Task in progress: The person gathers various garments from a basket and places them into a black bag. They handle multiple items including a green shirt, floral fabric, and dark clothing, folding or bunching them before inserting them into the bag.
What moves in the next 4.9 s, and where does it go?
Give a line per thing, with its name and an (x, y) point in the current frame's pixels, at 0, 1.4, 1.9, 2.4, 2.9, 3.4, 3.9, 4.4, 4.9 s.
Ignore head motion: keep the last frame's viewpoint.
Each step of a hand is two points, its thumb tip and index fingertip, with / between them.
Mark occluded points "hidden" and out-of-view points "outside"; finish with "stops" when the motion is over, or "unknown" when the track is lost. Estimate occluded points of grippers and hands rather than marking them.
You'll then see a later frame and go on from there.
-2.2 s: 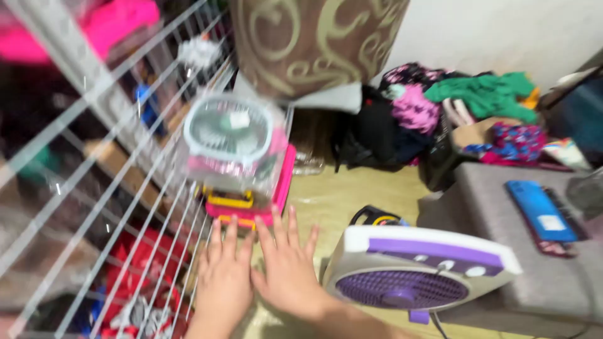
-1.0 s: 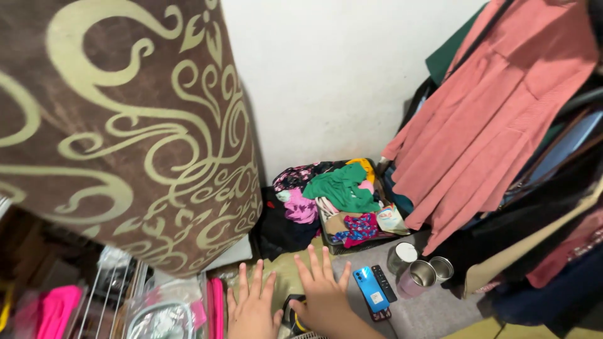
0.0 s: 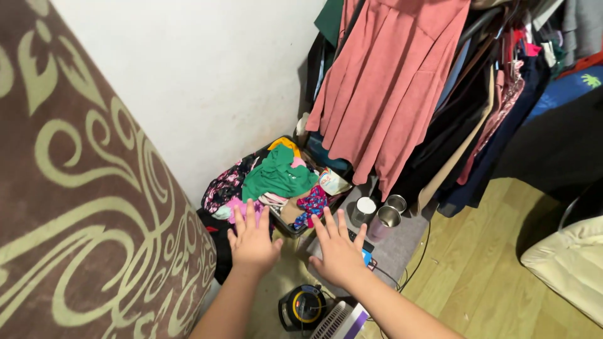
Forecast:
left hand: (281, 243)/(264, 206) (279, 215)/(265, 185) (281, 218)/(269, 187) (280, 219)/(265, 187) (280, 221)/(264, 189) (293, 230)/(272, 198) (295, 263)/(273, 229) (284, 247)/(266, 219) (275, 221)/(264, 198)
right hand: (312, 263)/(315, 215) (294, 235)/(298, 193) (295, 240)/(301, 196) (294, 242)/(299, 199) (291, 243)/(296, 198) (313, 265)/(314, 216) (329, 286)/(333, 235) (312, 262)/(316, 216) (293, 219)/(303, 194)

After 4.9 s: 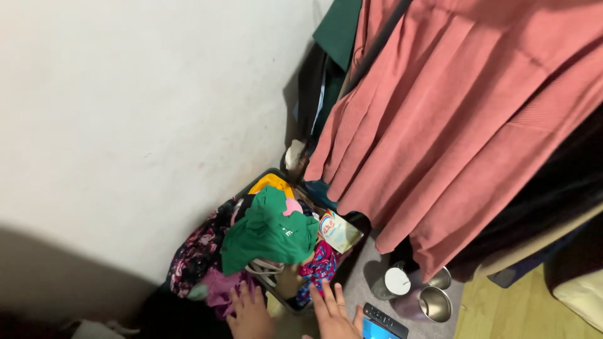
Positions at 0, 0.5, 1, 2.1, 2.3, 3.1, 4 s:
green shirt with white print: (269, 234) (269, 234) (269, 234) (267, 228) (269, 225) (281, 237) (288, 246)
left hand: (275, 321)/(256, 285) (277, 307)/(266, 276) (292, 265)/(291, 238) (286, 251)/(286, 246) (269, 238)/(271, 237) (277, 232)/(256, 201) (287, 242)/(289, 237)
right hand: (306, 338)/(313, 287) (305, 331)/(314, 285) (300, 277)/(305, 246) (293, 277)/(303, 251) (301, 250)/(302, 256) (297, 226)/(289, 216) (308, 239)/(329, 209)

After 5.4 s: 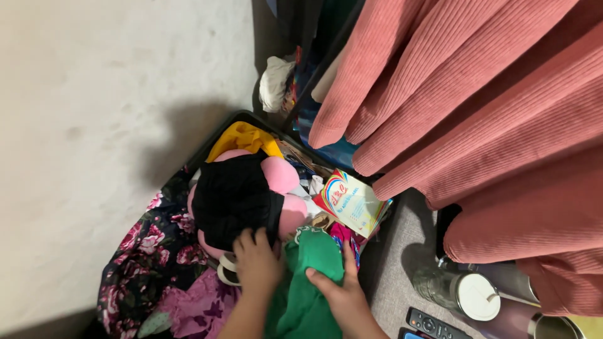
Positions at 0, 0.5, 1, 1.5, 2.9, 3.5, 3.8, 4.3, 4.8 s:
green shirt with white print: (306, 282) (299, 285) (320, 309) outside outside stops
small black garment: (234, 200) (240, 186) (310, 231) outside outside stops
left hand: (281, 245)/(264, 227) (262, 232)/(251, 215) (321, 291)/(321, 262) outside outside (365, 332)/(360, 311) (326, 306)/(312, 257) (326, 272)/(327, 253) (325, 271)/(327, 262)
right hand: (310, 269)/(340, 244) (315, 273)/(318, 241) (320, 266)/(313, 239) outside outside outside/(385, 327) outside/(346, 296) (330, 291)/(334, 248) (326, 281)/(326, 277)

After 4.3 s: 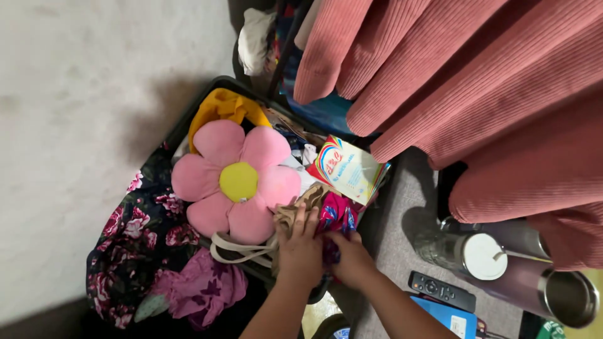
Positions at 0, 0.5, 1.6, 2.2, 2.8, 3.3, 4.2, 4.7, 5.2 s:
magenta garment with blue flowers: (337, 221) (336, 220) (296, 260) (250, 236) (241, 245) (243, 285) (253, 318) (240, 266) hidden
dark garment with pink roses: (137, 240) (137, 240) (137, 240) (137, 240) (121, 249) (147, 246) (267, 253) (280, 244) (267, 234)
left hand: (319, 249)/(319, 229) (318, 248)/(320, 238) (277, 243)/(284, 238) (198, 239)/(150, 237) (144, 248)/(144, 247) (235, 293)/(236, 289) (209, 226)/(214, 215) (227, 234)/(228, 229) (198, 276)/(164, 284)
right hand: (324, 267)/(327, 223) (320, 257)/(319, 254) (290, 251)/(308, 212) (248, 246)/(266, 204) (248, 247)/(248, 219) (247, 212)/(233, 213) (314, 243)/(304, 212) (275, 243)/(273, 220) (264, 247)/(275, 224)

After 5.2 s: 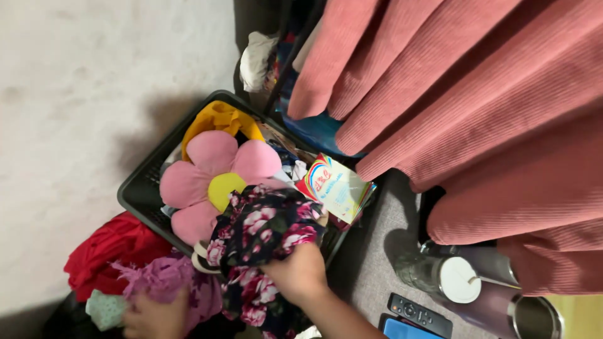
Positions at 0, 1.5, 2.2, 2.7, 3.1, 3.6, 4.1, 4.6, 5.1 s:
dark garment with pink roses: (264, 247) (218, 266) hidden hidden hidden outside stops
bunch of pink, red and mint garments: (151, 278) (164, 290) hidden hidden outside outside stops
left hand: (183, 289)/(148, 295) (146, 293)/(145, 277) unknown
right hand: (257, 261)/(271, 239) (230, 278)/(238, 248) unknown

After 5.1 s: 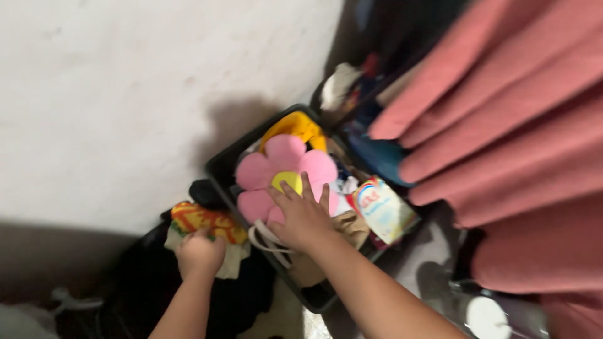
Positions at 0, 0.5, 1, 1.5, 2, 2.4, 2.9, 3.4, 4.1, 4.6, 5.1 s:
yellow-orange, cream and black cloth bundle: (207, 228) (207, 228) (207, 228) (214, 224) (212, 215) (207, 229) (326, 200) outside outside stops
left hand: (222, 236)/(210, 227) (215, 268)/(202, 231) (217, 226)/(223, 209) (220, 223)/(223, 217) (217, 210)/(220, 205) (212, 244)/(199, 239) (372, 264)/(361, 245) outside outside outside outside
right hand: (271, 229)/(269, 187) (234, 246)/(226, 215) (244, 242)/(239, 217) (250, 240)/(241, 211) (252, 245)/(248, 216) (266, 262)/(260, 224) (379, 295)/(437, 265) unknown

